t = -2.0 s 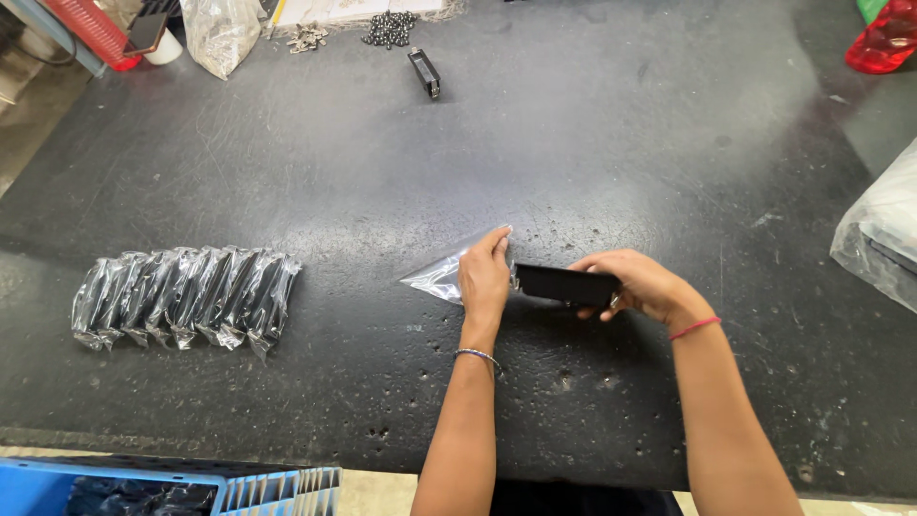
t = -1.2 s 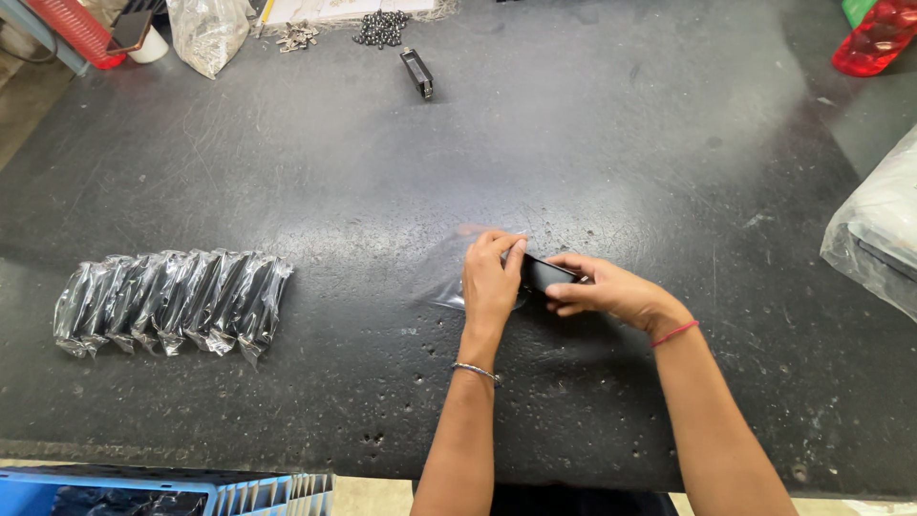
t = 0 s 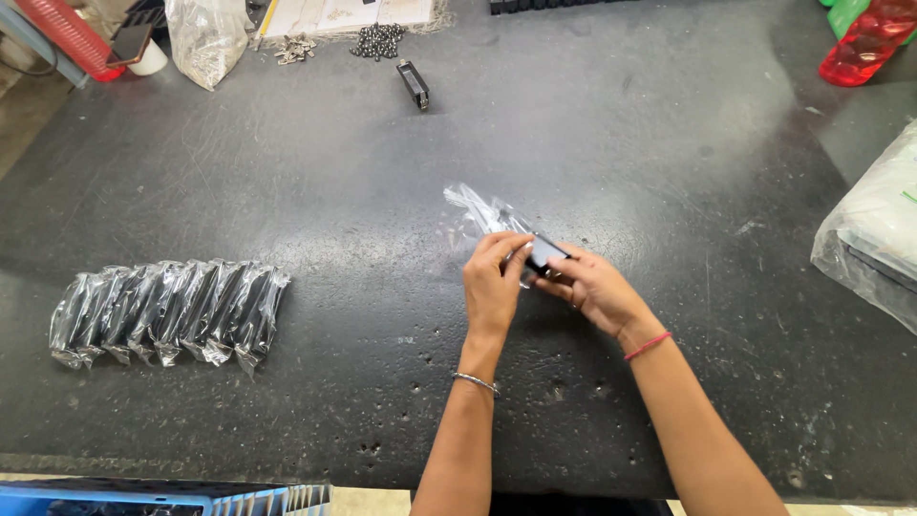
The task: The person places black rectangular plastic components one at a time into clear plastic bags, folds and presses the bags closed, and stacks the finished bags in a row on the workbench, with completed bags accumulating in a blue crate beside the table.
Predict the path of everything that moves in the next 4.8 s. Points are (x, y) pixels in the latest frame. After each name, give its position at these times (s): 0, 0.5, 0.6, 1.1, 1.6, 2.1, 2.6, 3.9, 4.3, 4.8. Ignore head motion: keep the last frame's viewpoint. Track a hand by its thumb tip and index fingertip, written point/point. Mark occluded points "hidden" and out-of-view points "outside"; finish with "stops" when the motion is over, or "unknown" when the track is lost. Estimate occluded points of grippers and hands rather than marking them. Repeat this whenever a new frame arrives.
black rectangular plastic component: (534, 249) (520, 237) (516, 235) (539, 230) (548, 222) (531, 257) (550, 282) (550, 308) (540, 297) (544, 276)
clear plastic bag: (484, 226) (502, 233) (503, 231) (522, 228) (541, 228) (542, 256) (567, 269) (559, 301) (546, 291) (539, 262)
left hand: (527, 246)/(528, 234) (546, 254)/(548, 242) (553, 257)/(557, 243) (519, 275)/(509, 257) (562, 285)/(555, 274) (590, 306)/(589, 294) (520, 263)/(538, 249) (539, 268)/(524, 265) (512, 245)/(507, 247) (479, 227)/(470, 229)
right hand: (556, 259)/(540, 251) (550, 263)/(535, 254) (542, 274)/(532, 267) (565, 254)/(547, 246) (559, 258)/(562, 230) (580, 281)/(561, 261) (606, 261)/(598, 226) (613, 251)/(612, 247) (580, 255)/(576, 247) (573, 252)/(566, 246)

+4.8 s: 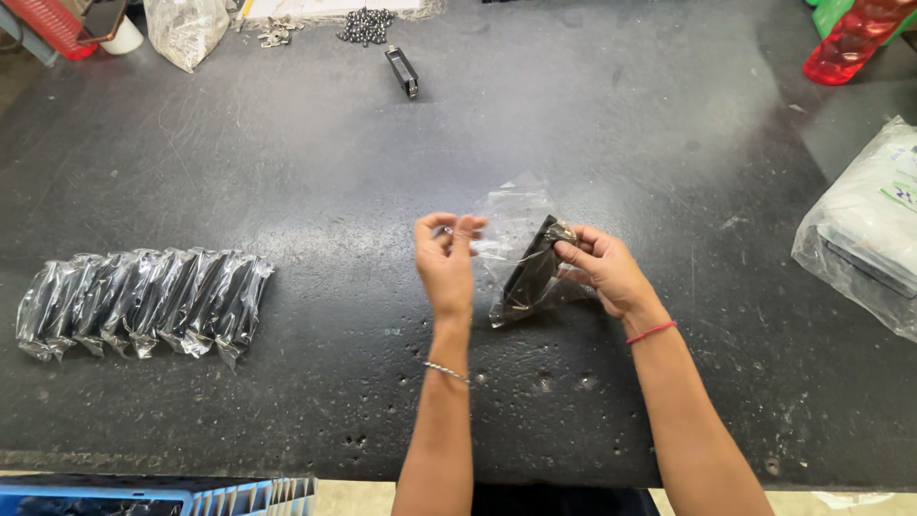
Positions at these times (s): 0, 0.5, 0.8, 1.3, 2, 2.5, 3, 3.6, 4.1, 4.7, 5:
black rectangular plastic component: (532, 268) (531, 283) (524, 295) (528, 288) (528, 288) (524, 266) (526, 260) (530, 266) (532, 265) stops
clear plastic bag: (527, 254) (531, 278) (525, 288) (531, 285) (533, 276) (531, 261) (533, 253) (536, 260) (539, 260) (547, 259) (546, 256)
left hand: (468, 217)/(459, 219) (521, 242)/(517, 242) (506, 239)/(497, 237) (527, 258)/(525, 238) (541, 250)/(529, 218) (530, 258)/(519, 240) (533, 255)/(525, 231) (542, 264)/(532, 236) (536, 266)/(543, 238) stops
right hand: (561, 244)/(554, 238) (554, 257)/(543, 242) (538, 273)/(527, 262) (552, 263)/(541, 252) (549, 265)/(542, 247) (565, 240)/(568, 230) (568, 240)/(559, 227) (559, 256)/(550, 234) (559, 247)/(544, 246) (557, 249)/(546, 246) (571, 242)/(547, 245)

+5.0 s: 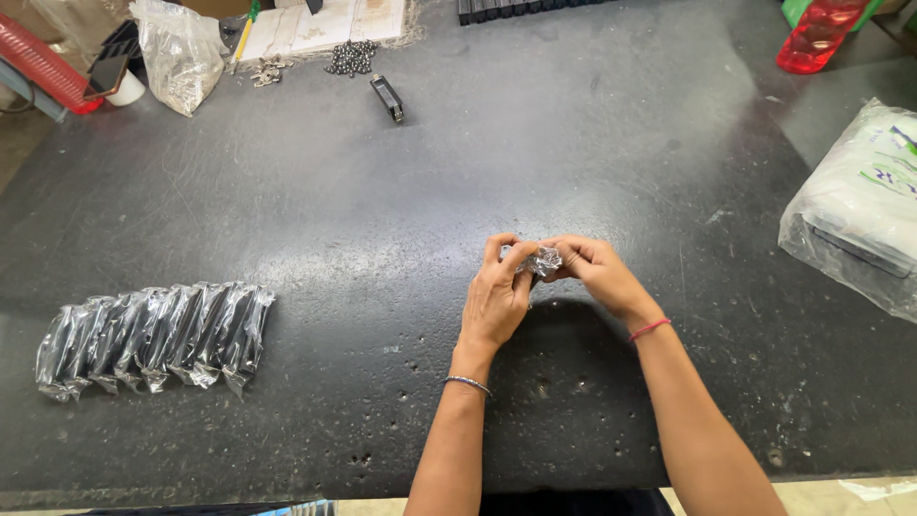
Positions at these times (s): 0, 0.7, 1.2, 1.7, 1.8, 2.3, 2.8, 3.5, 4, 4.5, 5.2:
black rectangular plastic component: (527, 268) (532, 274) (531, 273) (529, 268) (525, 269) (531, 273) (535, 272) (525, 265) (530, 263) (413, 271) (269, 317)
clear plastic bag: (536, 264) (539, 271) (537, 270) (534, 265) (530, 266) (535, 270) (539, 269) (528, 262) (532, 259) (416, 266) (270, 313)
left hand: (529, 269)/(535, 248) (535, 271)/(536, 250) (531, 275)/(540, 248) (529, 270)/(535, 250) (527, 266)/(527, 246) (536, 276)/(539, 256) (534, 276)/(542, 250) (529, 265)/(514, 241) (537, 272)/(509, 234) (420, 284)/(400, 252) (292, 303)/(266, 280)
right hand: (559, 248)/(537, 253) (551, 258)/(539, 252) (548, 247)/(542, 250) (556, 247)/(537, 251) (556, 261)/(537, 250) (554, 263)/(542, 255) (551, 255)/(541, 253) (538, 268)/(531, 251) (540, 257)/(535, 245) (542, 248)/(537, 228) (548, 252)/(539, 239)

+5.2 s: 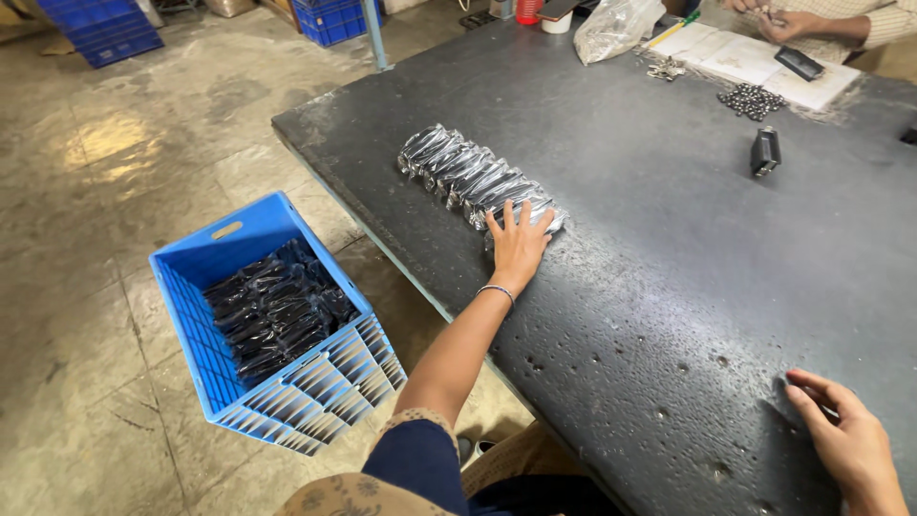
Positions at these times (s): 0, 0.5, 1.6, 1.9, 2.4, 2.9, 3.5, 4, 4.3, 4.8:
black rectangular plastic component: (527, 229) (502, 206) (490, 203) stops
clear plastic bag: (530, 228) (505, 205) (490, 203) stops
black rectangular plastic component: (765, 151) (765, 151) (765, 151) (765, 151) (765, 151) (754, 141) (774, 234) (808, 381) stops
left hand: (551, 234)/(553, 206) (524, 208)/(526, 179) (560, 208)/(577, 171) (694, 263)/(686, 224) (706, 255)/(698, 232) (715, 252)/(716, 245) (716, 250)/(721, 245) (704, 260)/(710, 256) (701, 266)/(709, 260) (701, 272)/(709, 265)
right hand: (794, 392)/(793, 375) (792, 395)/(791, 378) (772, 395)/(772, 380) (775, 396)/(773, 382) (779, 365)/(776, 358) (733, 187)/(742, 172) (767, 293)/(776, 277) (777, 480)/(792, 456) outside outside

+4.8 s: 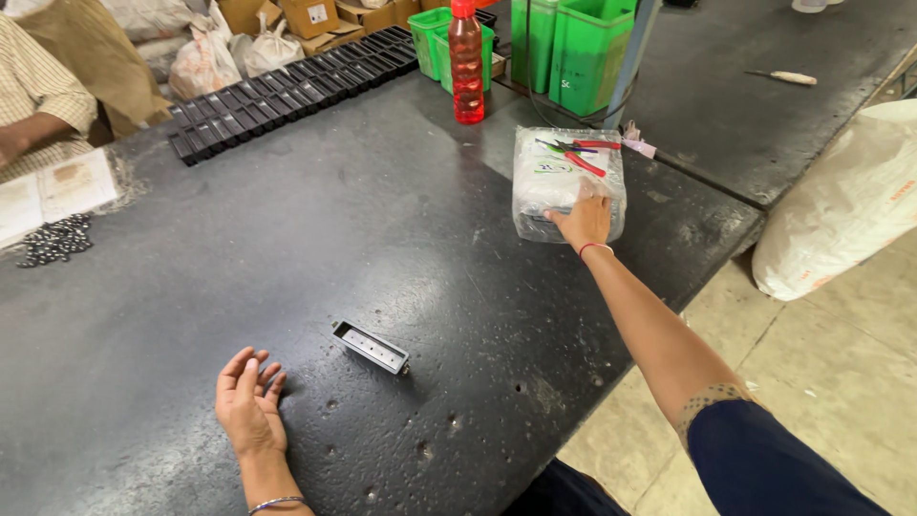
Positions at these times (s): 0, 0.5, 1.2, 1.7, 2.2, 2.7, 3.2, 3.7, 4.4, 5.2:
clear plastic bag: hidden (506, 238) (389, 371) (388, 388) (406, 378) (393, 385) (407, 391) (374, 420) (386, 425) (396, 288)
left hand: (251, 364)/(247, 352) (285, 334)/(282, 318) (332, 342)/(325, 326) (333, 324)/(331, 325) (329, 316)/(342, 338) (344, 331)/(333, 319) (346, 332)/(356, 329) (294, 331)/(310, 350) (286, 331)/(317, 349) (431, 345)/(435, 372)
right hand: (543, 210)/(584, 168) (493, 249)/(491, 248) (360, 301)/(362, 304) (365, 312)/(363, 310) (358, 303)/(380, 324) (360, 308)/(366, 315) (368, 303)/(369, 315) (362, 330)/(370, 338) (371, 361)/(361, 379) (364, 297)/(376, 233)

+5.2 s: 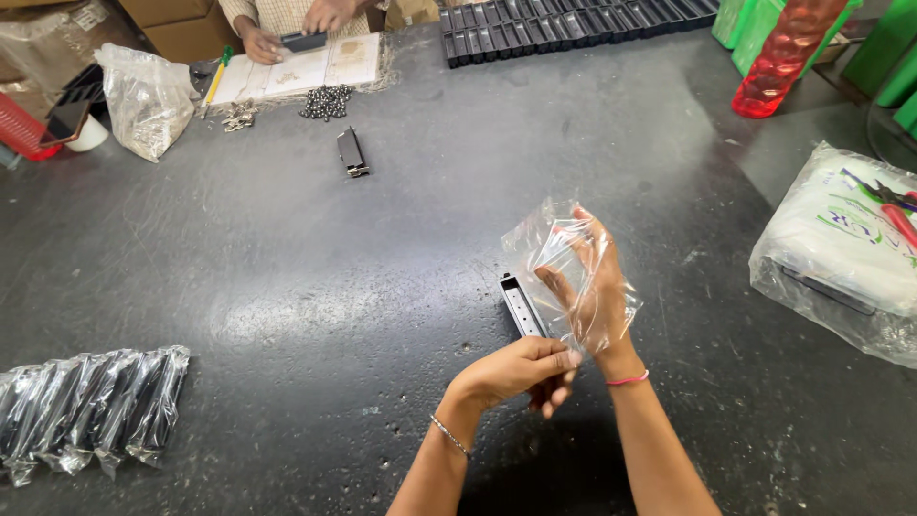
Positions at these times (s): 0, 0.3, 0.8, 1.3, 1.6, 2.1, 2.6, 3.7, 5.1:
black rectangular plastic component: (524, 314) (524, 314) (524, 314) (524, 314) (524, 314) (541, 312) (518, 319) (508, 273) (469, 318)
clear plastic bag: (570, 280) (546, 289) (441, 294) (442, 292) (406, 308) (408, 307) (443, 305) (480, 272) (486, 313)
left hand: (576, 355)/(565, 382) (466, 271)/(480, 274) (384, 294)/(379, 296) (490, 330)/(466, 260) (445, 303)/(435, 264) (460, 282)/(458, 269) (495, 290)/(490, 274) (529, 312)/(517, 309) (524, 323)/(528, 310)
right hand: (535, 273)/(579, 213) (493, 312)/(534, 234) (457, 362)/(465, 280) (485, 339)/(475, 277) (508, 333)/(515, 275) (551, 309)/(534, 298) (528, 323)/(518, 307) (537, 289)/(522, 274) (538, 328)/(524, 329)

